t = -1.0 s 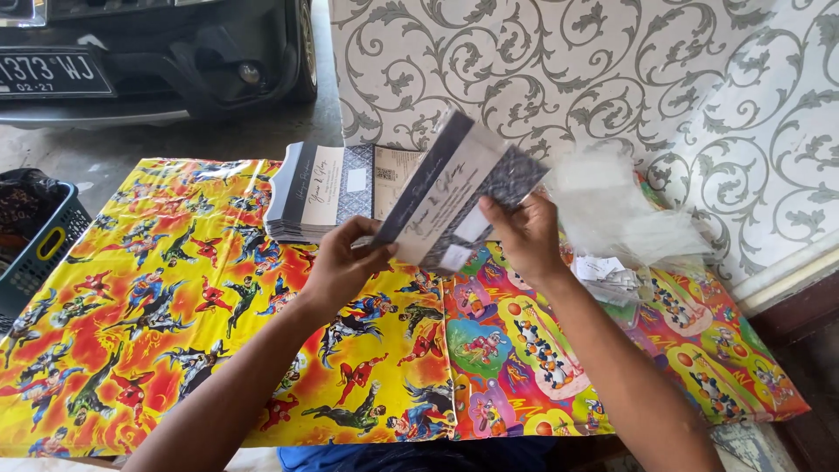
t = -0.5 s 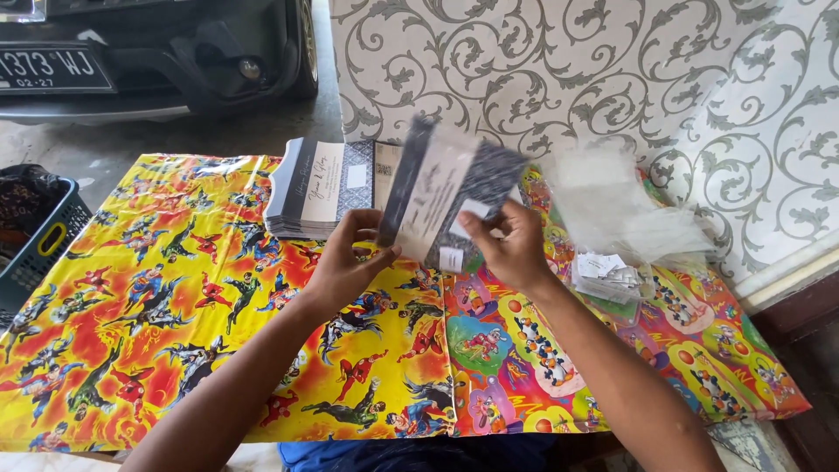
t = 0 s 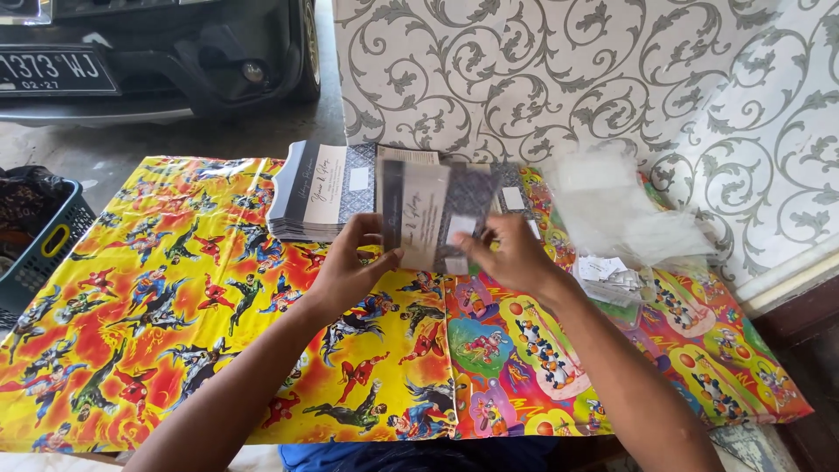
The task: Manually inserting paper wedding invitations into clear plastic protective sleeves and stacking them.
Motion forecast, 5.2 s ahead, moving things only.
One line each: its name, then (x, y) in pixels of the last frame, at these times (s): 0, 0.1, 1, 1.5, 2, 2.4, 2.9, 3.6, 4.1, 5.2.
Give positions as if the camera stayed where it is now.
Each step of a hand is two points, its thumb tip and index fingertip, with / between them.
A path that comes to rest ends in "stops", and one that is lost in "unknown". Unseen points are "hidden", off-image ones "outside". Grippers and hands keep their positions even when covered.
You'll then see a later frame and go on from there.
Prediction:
navy and cream wedding invitation in clear sleeve: (437, 216) (434, 214) (427, 202) (423, 193) (413, 189) (418, 191) (413, 186) (450, 187) (440, 179) (415, 193)
left hand: (401, 261)/(395, 227) (401, 263)/(395, 229) (403, 257)/(396, 227) (389, 240)/(391, 225) (388, 240)/(388, 218) (388, 241)/(387, 218) (389, 239)/(388, 214) (385, 229)/(373, 199) (390, 240)/(375, 209) (392, 235)/(388, 210)
right hand: (456, 235)/(463, 250) (464, 237)/(476, 257) (443, 237)/(457, 240) (444, 249)/(453, 252) (442, 253)/(449, 246) (441, 256)/(457, 251) (455, 233)/(449, 225) (464, 234)/(465, 222) (470, 219)/(471, 212) (468, 222)/(466, 199)

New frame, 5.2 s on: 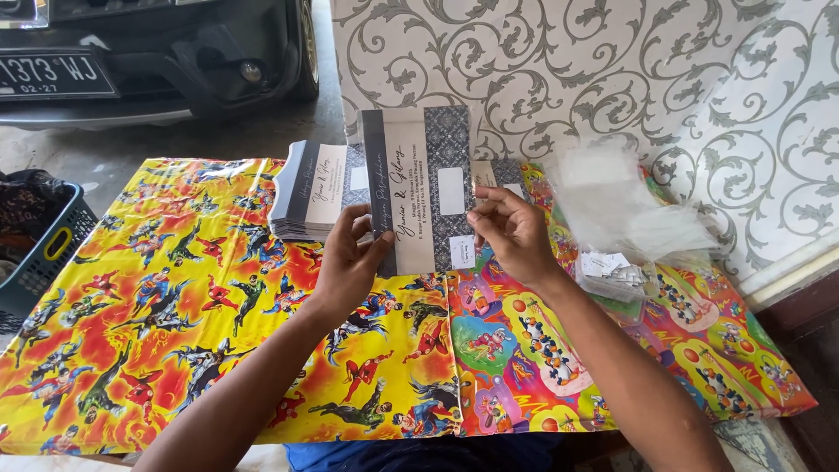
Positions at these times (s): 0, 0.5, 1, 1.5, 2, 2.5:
navy and cream wedding invitation in clear sleeve: (418, 191) (419, 199) (422, 203) (419, 202) (416, 200) (435, 168)
left hand: (395, 234)/(391, 209) (375, 225)/(393, 208) (379, 233)/(392, 222) (386, 227)/(395, 218) (375, 220)/(384, 211) (394, 235)/(403, 232)
right hand: (472, 220)/(469, 197) (469, 224)/(468, 208) (473, 221)/(475, 205) (471, 224)/(472, 208) (467, 229)/(467, 204) (486, 209)/(492, 170)

